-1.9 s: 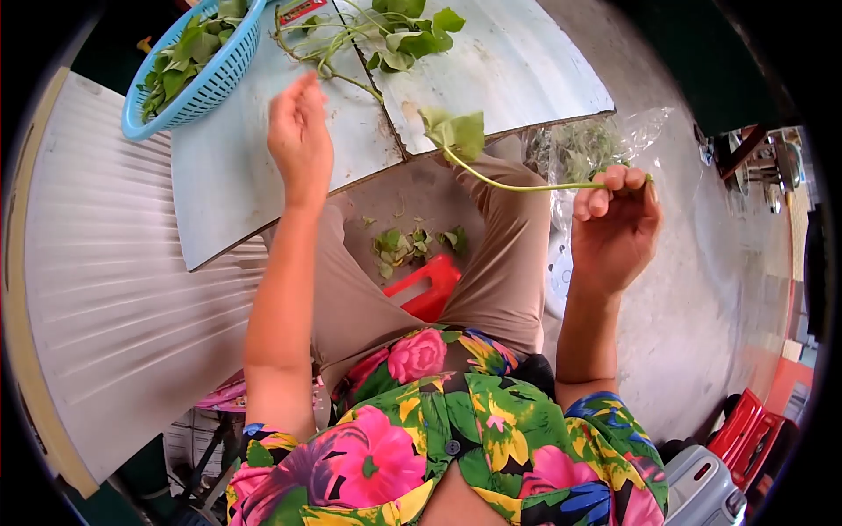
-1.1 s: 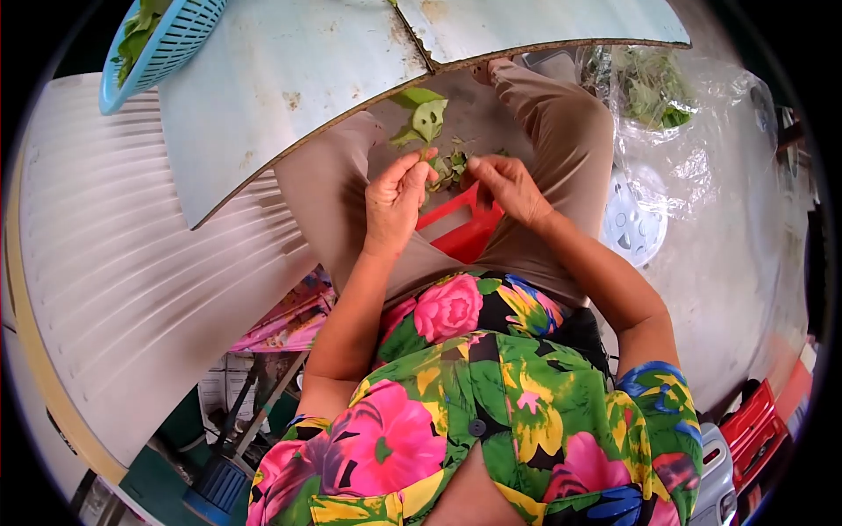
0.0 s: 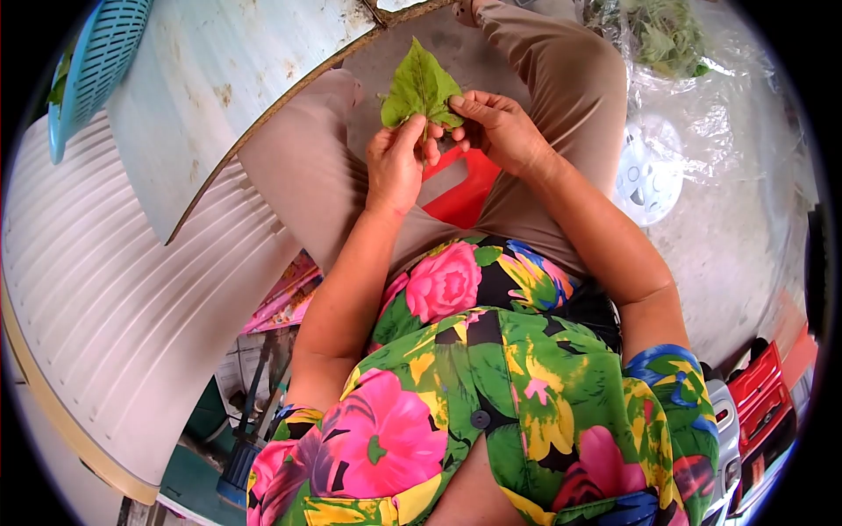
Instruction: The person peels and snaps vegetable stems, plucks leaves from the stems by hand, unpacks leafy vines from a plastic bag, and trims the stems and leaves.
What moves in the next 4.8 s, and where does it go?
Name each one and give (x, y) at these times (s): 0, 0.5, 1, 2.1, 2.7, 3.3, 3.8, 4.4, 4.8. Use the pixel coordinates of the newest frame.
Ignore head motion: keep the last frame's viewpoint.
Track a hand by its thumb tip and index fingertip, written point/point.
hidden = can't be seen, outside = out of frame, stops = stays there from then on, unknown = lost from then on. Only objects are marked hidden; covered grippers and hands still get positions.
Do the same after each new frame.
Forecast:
large blemished green leaf: (420, 89) (425, 95) (446, 109) (442, 93) (442, 99) (431, 98) (443, 110) (449, 97) (513, 124)
long thin green leaf stalk: hidden hidden hidden (446, 191) (428, 175) (424, 173) (426, 174) (429, 175) (433, 178)
left hand: (418, 117)/(429, 126) (423, 117)/(432, 125) (437, 135)/(438, 139) (418, 119)/(427, 124) (415, 116)/(423, 121) (409, 114)/(411, 119) (426, 121)/(423, 127) (433, 136)/(434, 127) (410, 183)/(399, 175)
right hand: (457, 99)/(456, 111) (447, 101)/(438, 101) (486, 71)/(480, 80) (474, 70)/(459, 76) (447, 99)/(436, 108) (473, 74)/(472, 89) (458, 85)/(452, 87) (455, 120)/(448, 120) (536, 163)/(500, 131)

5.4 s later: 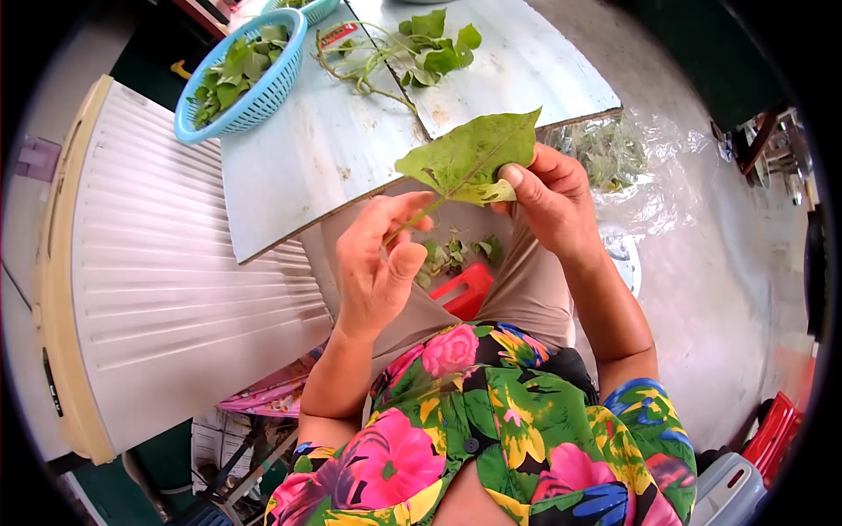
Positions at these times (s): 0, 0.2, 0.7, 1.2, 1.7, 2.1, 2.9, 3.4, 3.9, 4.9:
large blemished green leaf: (474, 156) (455, 125) (456, 87) (458, 98) (487, 100) (479, 153) (447, 189) (435, 187) (457, 203) hidden
long thin green leaf stalk: (413, 220) hidden hidden hidden (424, 128) (412, 140) (379, 111) (376, 133) (334, 94) (393, 96)
left hand: (414, 230)/(418, 210) (416, 159)/(442, 174) (449, 131)/(446, 127) (449, 134)/(447, 126) (413, 140)/(418, 126) (352, 157)/(348, 152) (297, 116)/(296, 96) (304, 110)/(308, 92) (302, 103)/(301, 90) (375, 110)/(370, 89)
right hand: (507, 168)/(489, 165) (488, 159)/(484, 141) (506, 44)/(478, 67) (517, 55)/(478, 67) (585, 67)/(588, 39) (491, 154)/(497, 142) (473, 175)/(472, 182) (461, 171)/(461, 180) (467, 174)/(465, 180) (414, 102)/(403, 70)

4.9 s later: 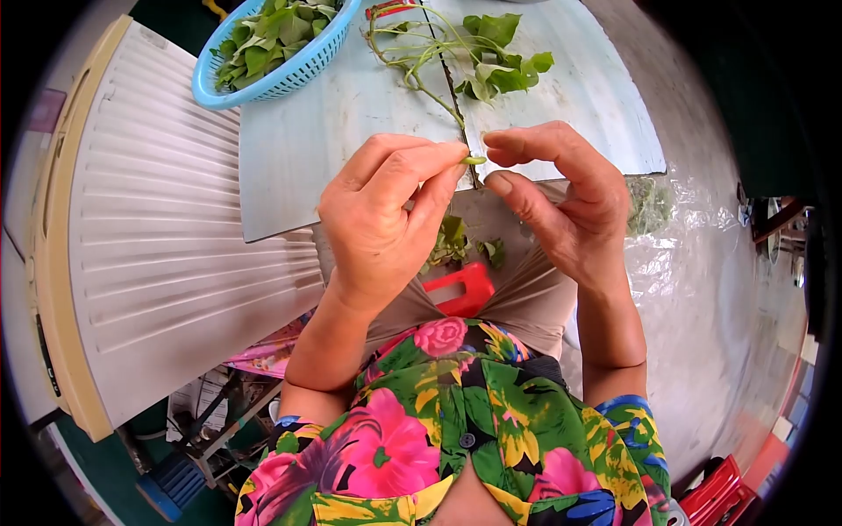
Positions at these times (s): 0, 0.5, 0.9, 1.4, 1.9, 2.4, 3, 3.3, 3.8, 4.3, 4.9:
long thin green leaf stalk: (474, 160) (490, 160) (501, 164) (492, 174) (507, 195) (473, 192) (343, 143) (281, 155) (410, 201) (470, 173) (466, 186)
left hand: (447, 166)/(452, 148) (462, 181)/(464, 167) (477, 184)/(481, 169) (463, 183)/(470, 167) (477, 198)/(490, 182) (461, 185)/(467, 175) (259, 128)/(269, 120) (228, 150)/(234, 144) (418, 158)/(407, 152) (440, 173)/(446, 164) (458, 199)/(452, 186)
right hand: (496, 179)/(497, 143) (520, 156)/(523, 139) (527, 166)/(529, 149) (521, 179)/(529, 164) (529, 201)/(530, 200) (516, 194)/(515, 208) (591, 214)/(587, 225) (662, 243)/(643, 253) (510, 257)/(517, 243) (493, 175)/(498, 179) (499, 184)/(494, 193)

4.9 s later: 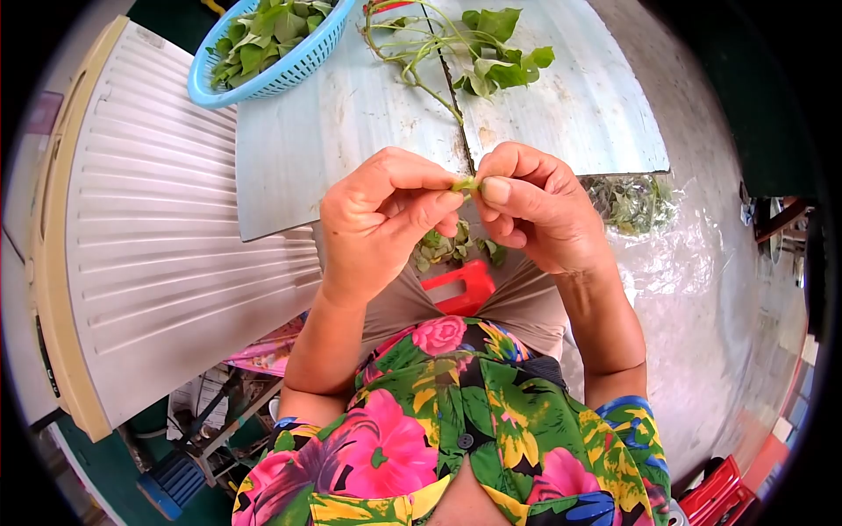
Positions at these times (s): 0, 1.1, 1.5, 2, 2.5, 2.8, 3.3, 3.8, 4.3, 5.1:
long thin green leaf stalk: (460, 185) (360, 140) (407, 98) outside outside hidden hidden hidden hidden hidden
left hand: (452, 198)/(446, 186) (305, 118)/(312, 113) (365, 70)/(375, 69) (375, 60)/(381, 69) (378, 63)/(384, 69) (375, 60)/(383, 70) (372, 59)/(385, 69) (373, 62)/(384, 72) (377, 64)/(382, 69) (404, 51)/(418, 52)
right hand: (495, 183)/(490, 192) (498, 191)/(490, 171) (484, 142)/(480, 132) outside outside unknown

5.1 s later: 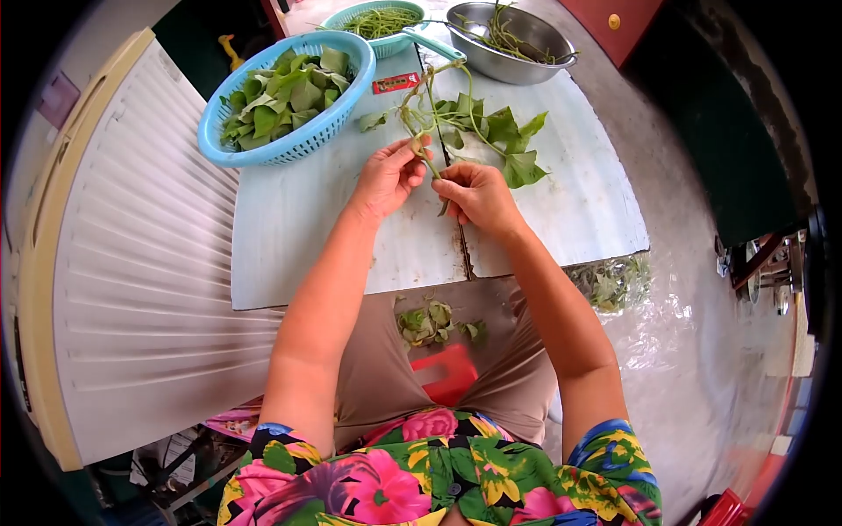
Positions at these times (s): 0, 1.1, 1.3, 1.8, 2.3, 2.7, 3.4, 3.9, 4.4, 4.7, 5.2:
branching leafy vine: (460, 125) (460, 127) (459, 121) (467, 127) (452, 149) stops
dark green leaf with stalk: hidden (452, 123) (464, 133) (623, 186) (451, 205) (450, 270) (514, 318) (498, 311) (478, 309) (479, 305) (467, 305)
left hand: (413, 141)/(426, 143) (422, 144)/(429, 143) (421, 143)/(428, 142) (423, 141)/(428, 142) (430, 266)/(452, 257) (429, 302)/(444, 290) (485, 341)/(490, 315) (479, 324)/(485, 321) (464, 315)/(460, 319) (463, 312)/(459, 319) (458, 312)/(454, 320)
right hand: (438, 183)/(440, 186) (460, 148)/(464, 166) (512, 172)/(511, 195) (659, 283)/(647, 301) (468, 335)/(480, 334) (462, 348)/(468, 330) (516, 330)/(506, 322) (518, 319)/(505, 324) (497, 317)/(487, 304) (470, 321)/(463, 316) (482, 303)/(469, 301)

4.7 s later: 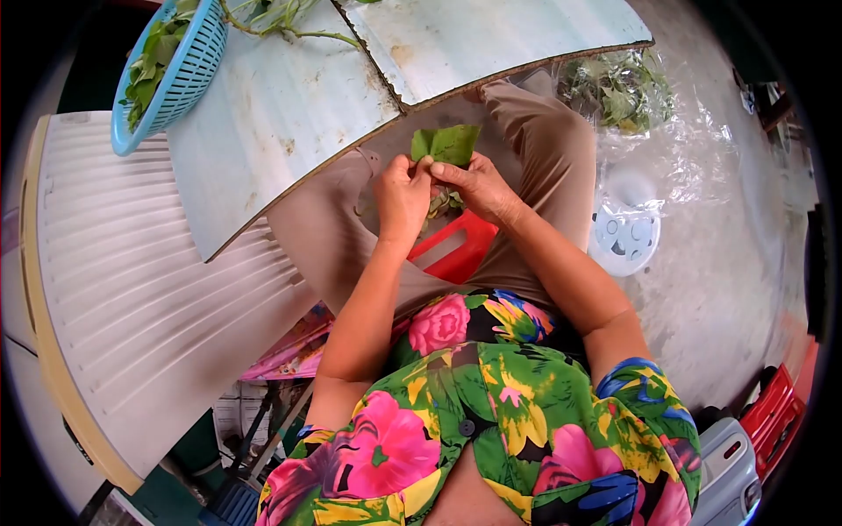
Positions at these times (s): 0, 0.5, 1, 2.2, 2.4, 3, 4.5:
dark green leaf with stalk: (445, 145) (436, 151) (441, 172) (429, 157) (429, 155) (415, 156) (429, 165)
left hand: (429, 159)/(429, 169) (426, 162)/(427, 173) (434, 175)/(436, 186) (416, 172)/(417, 178) (426, 180)/(426, 184) (412, 172)/(415, 179) (425, 179)/(426, 185)
right hand: (436, 166)/(429, 163) (452, 141)/(439, 145) (451, 148)/(446, 154) (432, 171)/(431, 180) (434, 168)/(434, 173) (451, 145)/(447, 155) (469, 132)/(463, 141)

